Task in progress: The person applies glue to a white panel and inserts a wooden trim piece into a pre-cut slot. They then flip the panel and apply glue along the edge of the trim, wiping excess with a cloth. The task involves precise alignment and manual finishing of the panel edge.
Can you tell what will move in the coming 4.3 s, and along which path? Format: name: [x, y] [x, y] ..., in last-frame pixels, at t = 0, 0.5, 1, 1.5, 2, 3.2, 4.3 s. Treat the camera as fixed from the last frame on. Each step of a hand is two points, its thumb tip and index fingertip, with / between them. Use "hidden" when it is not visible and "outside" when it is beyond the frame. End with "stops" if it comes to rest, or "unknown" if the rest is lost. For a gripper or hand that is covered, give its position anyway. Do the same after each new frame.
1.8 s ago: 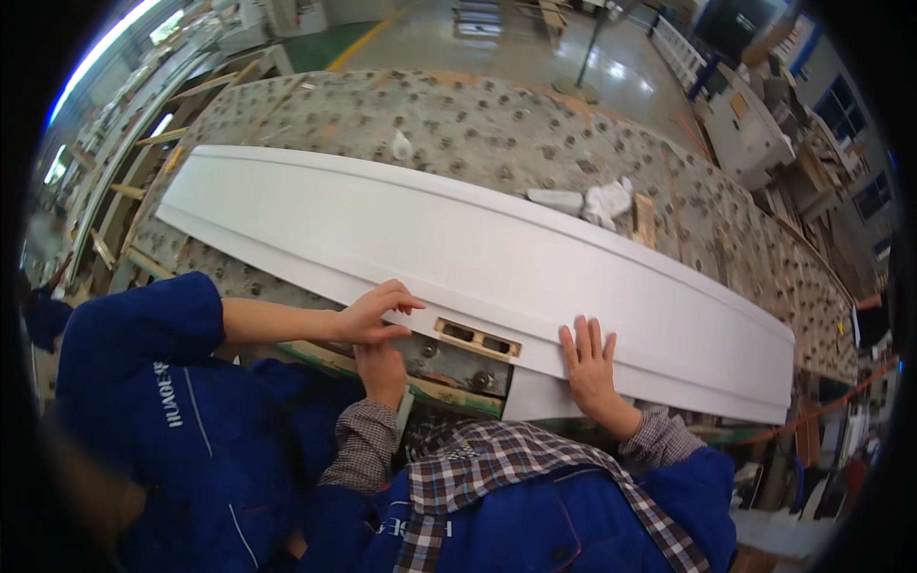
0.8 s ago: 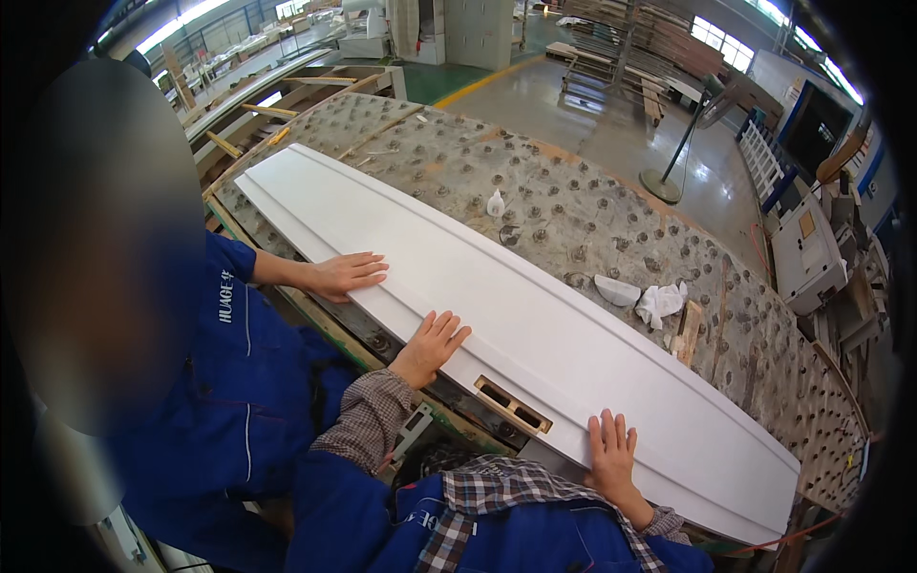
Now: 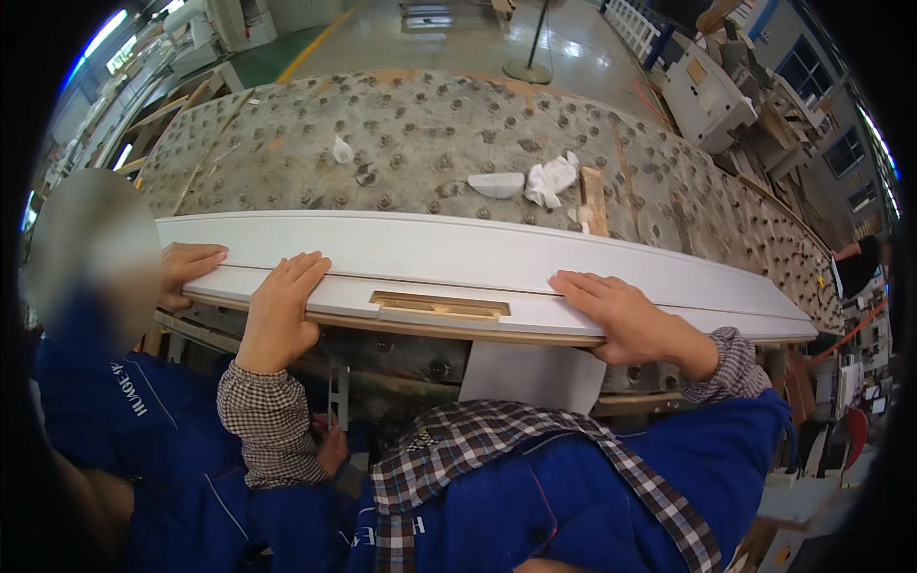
long white wooden panel with slot: [458, 275] [436, 218] [452, 201] [440, 193] [439, 192] [422, 172] [416, 173]
left hand: [302, 311]/[324, 261] [350, 231]/[358, 192] [380, 195]/[385, 164] [375, 185]/[371, 155] [374, 206]/[378, 151] [400, 189]/[357, 158] [397, 186]/[361, 174]
right hand: [599, 345]/[556, 283] [625, 275]/[561, 209] [618, 264]/[561, 203] [626, 252]/[561, 198] [631, 247]/[565, 193] [417, 159]/[419, 158] [408, 162]/[422, 176]

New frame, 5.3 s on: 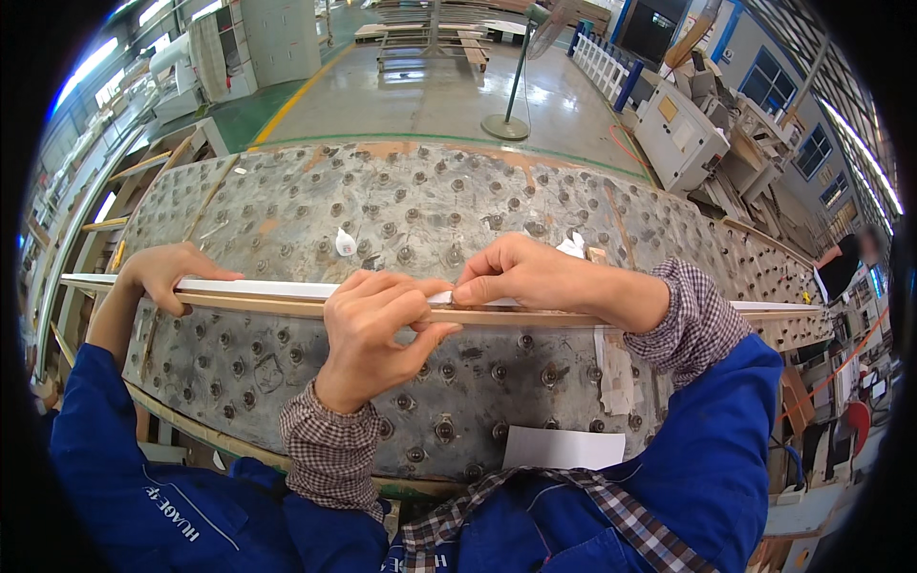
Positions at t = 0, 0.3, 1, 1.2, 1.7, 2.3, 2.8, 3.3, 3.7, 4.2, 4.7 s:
long white wooden panel with slot: [470, 314] [471, 316] [497, 315] [493, 319] [495, 316] [496, 320] [480, 321] [481, 322] [483, 324] [479, 312] [471, 297]
left hand: [447, 326]/[416, 328] [448, 326]/[419, 328] [429, 305]/[383, 315] [425, 313]/[390, 313] [431, 311]/[427, 310] [434, 314]/[440, 304] [415, 313]/[422, 305] [415, 315]/[408, 309] [418, 311]/[406, 307] [418, 296]/[397, 293] [400, 274]/[393, 268]
right hand: [455, 298]/[466, 310] [451, 299]/[460, 312] [471, 315]/[465, 305] [465, 317]/[460, 306] [450, 310]/[448, 304] [450, 307]/[452, 305] [453, 316]/[453, 310] [452, 320]/[452, 313] [454, 321]/[456, 315] [455, 301]/[454, 298] [463, 269]/[457, 279]

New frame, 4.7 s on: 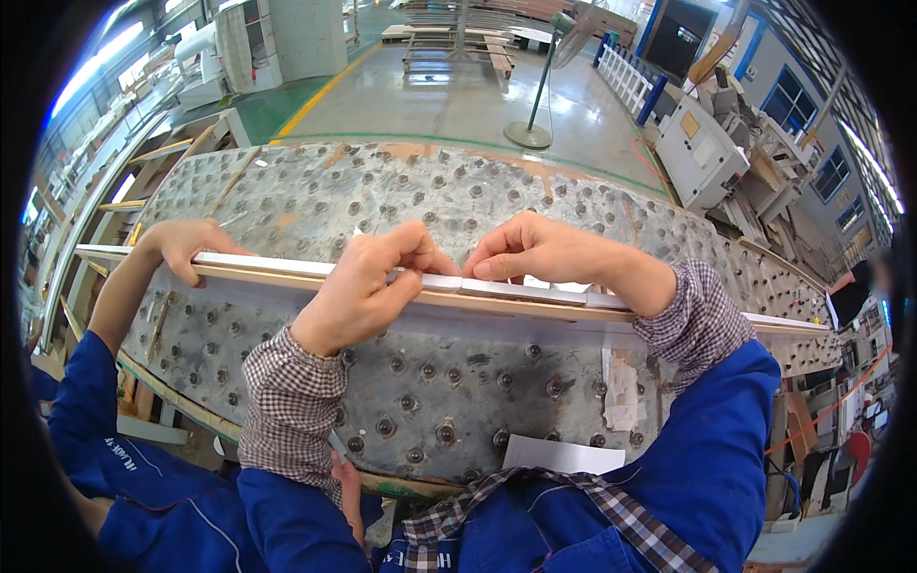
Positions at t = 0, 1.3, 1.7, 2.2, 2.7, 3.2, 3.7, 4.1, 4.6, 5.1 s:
long white wooden panel with slot: [480, 304] [485, 361] [489, 360] [505, 354] [487, 357] [486, 336] [483, 301] [476, 293] stops
left hand: [412, 276]/[405, 269] [438, 436]/[391, 426] [433, 433]/[398, 422] [425, 419]/[388, 421] [429, 425]/[394, 417] [448, 356]/[418, 330] [459, 314]/[428, 269] [447, 278]/[441, 263] [450, 269]/[453, 262] [446, 267]/[444, 260]
right hand: [475, 275]/[468, 285] [612, 409]/[607, 390] [607, 405]/[605, 383] [607, 399]/[604, 375] [611, 395]/[608, 373] [617, 358]/[613, 333] [538, 306]/[550, 267] [490, 283]/[477, 272] [475, 277]/[468, 266] [474, 271]/[466, 267]

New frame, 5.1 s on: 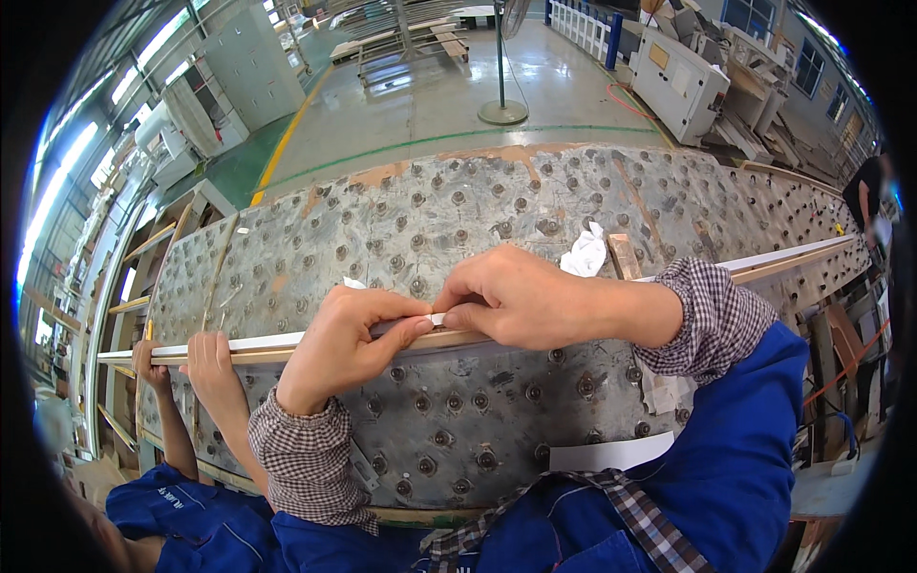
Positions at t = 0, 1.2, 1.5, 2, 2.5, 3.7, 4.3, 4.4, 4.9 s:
left hand: [424, 323]/[422, 313] [416, 317]/[419, 315] [423, 314]/[423, 314] [406, 318]/[421, 311] [389, 349]/[408, 317] [391, 339]/[401, 317] [423, 330]/[427, 320] stops
right hand: [455, 320]/[447, 314] [434, 323]/[438, 326] [439, 321]/[444, 325] [448, 310]/[445, 317] [461, 328]/[451, 317] [455, 317]/[454, 318] [446, 332]/[455, 330] stops

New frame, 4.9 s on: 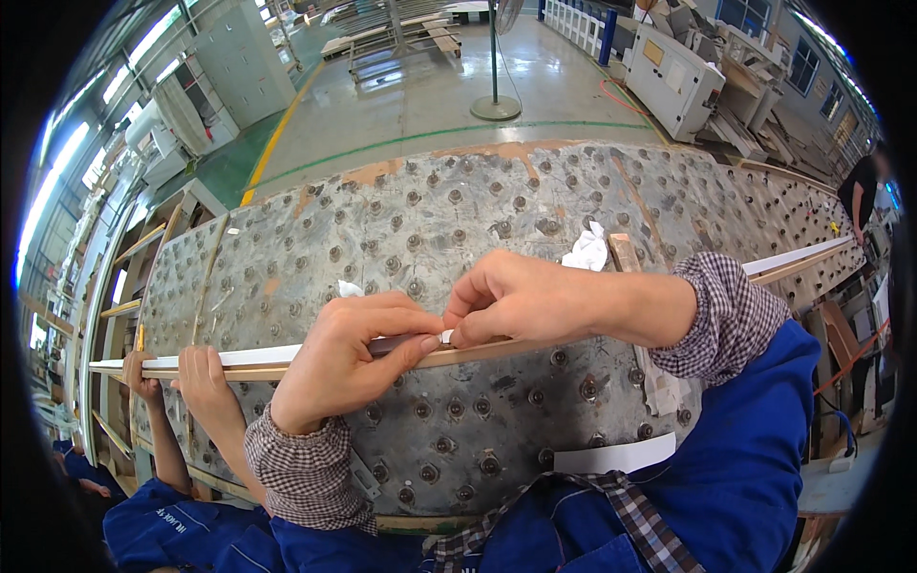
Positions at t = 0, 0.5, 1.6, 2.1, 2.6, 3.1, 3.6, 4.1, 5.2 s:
long white wooden panel with slot: [466, 352] [462, 343] [458, 339] [459, 351] [495, 342] [350, 349] [403, 335] [394, 401] [477, 338]
small white glue bottle: [350, 289] [350, 289] [350, 289] [350, 289] [350, 289] [350, 289] [387, 265] [376, 280] [503, 409]
left hand: [429, 343]/[437, 327] [429, 355]/[432, 333] [426, 415]/[418, 356] [433, 402]/[424, 347] [449, 394]/[443, 341] [515, 349]/[488, 344] [552, 315]/[538, 315] [498, 388]/[488, 383] [452, 363]/[432, 316]
right hand: [452, 344]/[458, 343] [477, 342]/[470, 328] [517, 372]/[473, 355] [521, 380]/[455, 352] [548, 281]/[537, 271] [390, 263]/[357, 244] [400, 288]/[381, 255] [378, 283]/[371, 272] [490, 423]/[500, 385]

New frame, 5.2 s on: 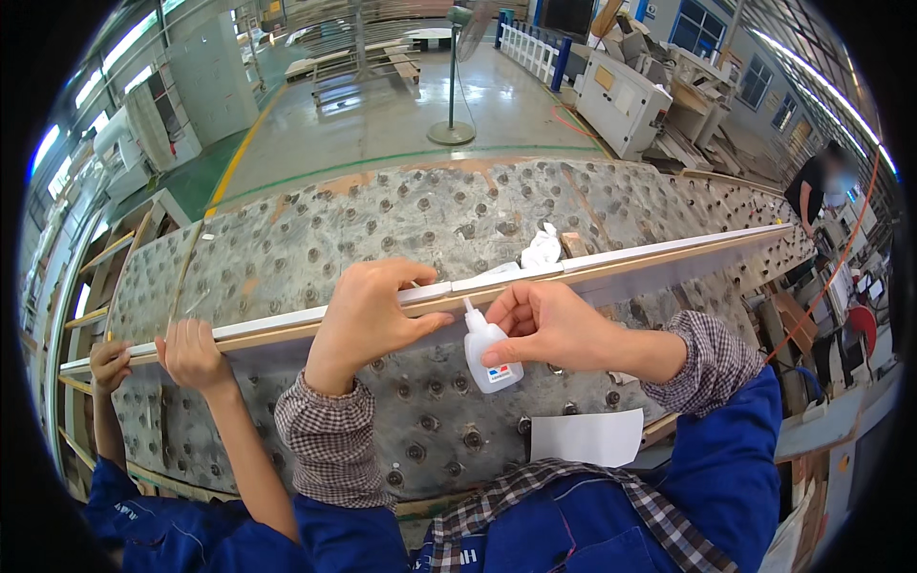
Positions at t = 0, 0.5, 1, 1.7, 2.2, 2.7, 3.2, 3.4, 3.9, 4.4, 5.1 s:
small white glue bottle: [491, 354] [494, 343] [503, 338] [500, 340] [499, 339] [496, 337] [502, 343] [512, 349] [554, 368] [560, 380] [595, 335]
left hand: [445, 317]/[427, 279] [445, 312]/[429, 275] [448, 315]/[433, 280] [451, 317]/[433, 283] [449, 317]/[434, 283] [450, 314]/[434, 282] [450, 314]/[433, 285] [451, 318]/[436, 285] [448, 348]/[440, 281] [433, 347]/[431, 259] [433, 338]/[422, 240]
right hand: [485, 358]/[487, 332] [479, 331]/[481, 324] [485, 321]/[486, 318] [481, 319]/[485, 325] [478, 314]/[483, 324] [476, 307]/[478, 323] [484, 323]/[484, 319] [497, 335]/[494, 320] [557, 371]/[547, 330] [570, 380]/[558, 341] [598, 324]/[588, 305]

